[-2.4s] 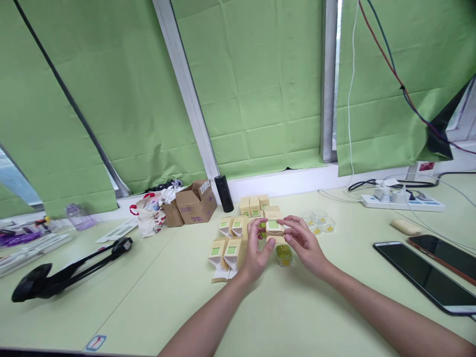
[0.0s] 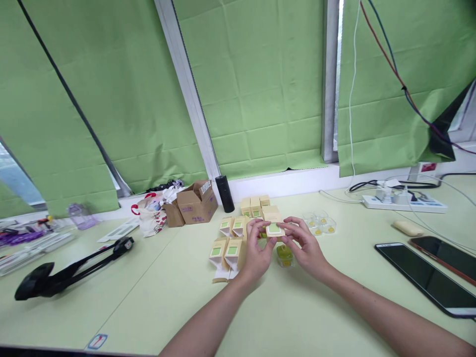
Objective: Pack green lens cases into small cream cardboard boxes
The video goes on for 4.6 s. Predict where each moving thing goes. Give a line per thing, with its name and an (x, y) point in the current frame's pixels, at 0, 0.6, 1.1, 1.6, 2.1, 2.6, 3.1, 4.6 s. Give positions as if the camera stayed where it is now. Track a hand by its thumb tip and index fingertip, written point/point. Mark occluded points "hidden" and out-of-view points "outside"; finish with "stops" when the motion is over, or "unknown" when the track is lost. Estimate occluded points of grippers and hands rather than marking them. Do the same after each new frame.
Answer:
small cream cardboard box: (274, 226) (274, 225) (274, 218) (262, 220) (265, 231) (270, 238) (274, 246) (282, 251)
green lens case with clear base: (285, 256) (285, 256) (285, 256) (285, 256) (288, 245) (292, 240) (292, 241) (284, 226)
left hand: (277, 235)/(271, 225) (276, 235)/(271, 224) (271, 235)/(265, 218) (268, 230)/(256, 217) (265, 242)/(260, 225) unknown
right hand: (284, 236)/(277, 226) (284, 235)/(277, 225) (281, 241)/(276, 221) (283, 246)/(275, 225) (291, 254)/(285, 243) (296, 247)/(289, 236) (297, 247)/(291, 239) (288, 230)/(282, 218)

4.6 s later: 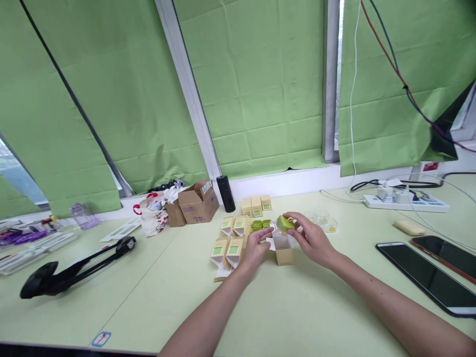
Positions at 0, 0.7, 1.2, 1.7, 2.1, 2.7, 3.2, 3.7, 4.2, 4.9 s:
green lens case with clear base: (285, 225) (283, 237) (282, 242) (281, 244) stops
left hand: (272, 247)/(276, 229) (271, 248)/(275, 229) (270, 248)/(275, 229) (271, 248)/(275, 229) (272, 248)/(275, 229) (271, 246)/(274, 229) (269, 237)/(273, 229) (277, 239)/(273, 230) stops
right hand: (289, 229)/(283, 218) (287, 241)/(281, 230) (286, 248)/(283, 242) (283, 237)/(283, 242) (283, 240)/(282, 247) (289, 233)/(283, 236) (293, 232)/(288, 226) (295, 240)/(289, 227) (295, 242)/(289, 227) (286, 238)/(287, 227)

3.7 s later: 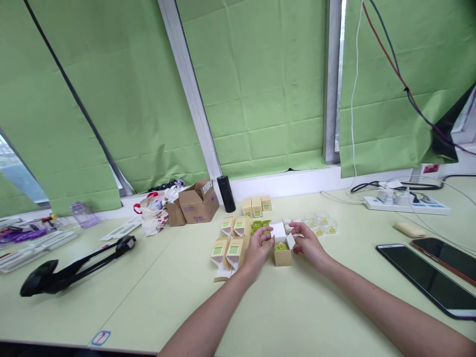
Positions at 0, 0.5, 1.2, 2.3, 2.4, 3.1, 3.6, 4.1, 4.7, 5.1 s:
right hand: (296, 241)/(290, 227) (296, 242)/(290, 227) (287, 238)/(288, 228) (282, 240)/(286, 229) (282, 240)/(285, 230) (286, 239)/(285, 229) (284, 242)/(285, 241) (285, 248)/(285, 247) (289, 253)/(287, 251) (289, 252)/(287, 251)

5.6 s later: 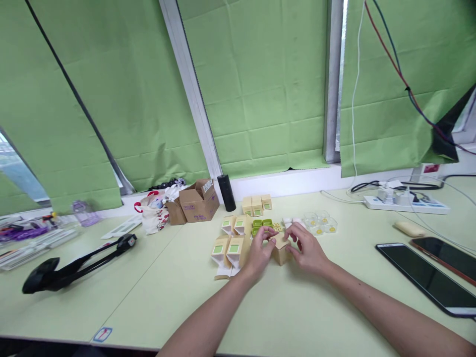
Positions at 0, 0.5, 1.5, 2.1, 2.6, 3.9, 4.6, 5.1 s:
small cream cardboard box: (281, 249) (281, 247) (288, 241) (279, 204) (278, 206) (271, 205) stops
left hand: (275, 239)/(274, 234) (269, 239)/(271, 230) (285, 250)/(286, 240) (271, 212)/(274, 200) (271, 210)/(272, 204) (280, 218)/(274, 209) (276, 217)/(273, 208) (257, 236)/(263, 238)

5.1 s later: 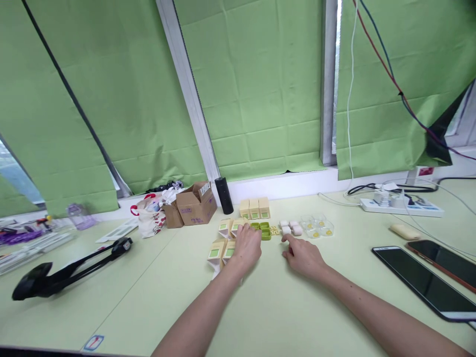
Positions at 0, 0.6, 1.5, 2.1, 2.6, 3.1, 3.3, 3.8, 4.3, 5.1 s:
green lens case shell: (266, 234) (266, 239) (276, 238) (277, 236) (277, 236) (276, 233) (275, 234) (276, 236) (277, 235) (275, 239)
left hand: (253, 240)/(259, 242) (260, 245)/(265, 248) (265, 248)/(274, 251) (265, 244)/(271, 231) (266, 242)/(274, 232) (269, 240)/(271, 228) (270, 239)/(270, 229) (271, 238)/(272, 235) (266, 239)/(269, 226) (265, 243)/(279, 234)
right hand: (289, 253)/(284, 243) (284, 252)/(284, 245) (283, 246)/(279, 230) (283, 242)/(281, 227) (282, 243)/(281, 227) (283, 243)/(282, 226) (284, 243)/(282, 226) (282, 243)/(278, 228) stops

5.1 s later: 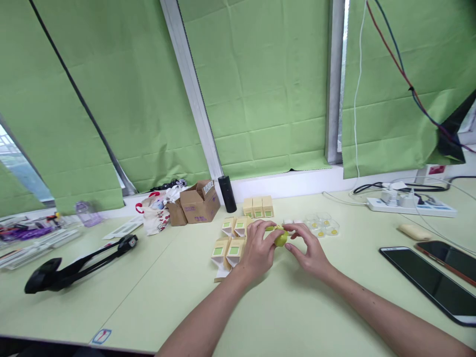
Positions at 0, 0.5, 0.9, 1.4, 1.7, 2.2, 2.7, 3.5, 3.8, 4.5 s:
green lens case shell: (280, 237) (266, 226) (268, 226) (269, 226) (268, 225) (268, 226) (272, 229) (275, 232) (277, 233) (280, 237)
left hand: (270, 242)/(284, 232) (268, 233)/(263, 218) (271, 233)/(265, 219) (272, 234)/(266, 219) (271, 232)/(264, 218) (272, 233)/(264, 219) (275, 237)/(270, 222) (277, 240)/(272, 224) (278, 242)/(275, 226) (282, 246)/(281, 230)
right hand: (287, 242)/(283, 229) (291, 244)/(278, 235) (280, 248)/(280, 237) (278, 249)/(279, 237) (282, 247)/(279, 240) (291, 236)/(285, 237) (289, 227)/(286, 229) (286, 232)/(286, 228) (284, 234)/(285, 232) (289, 236)/(282, 238)

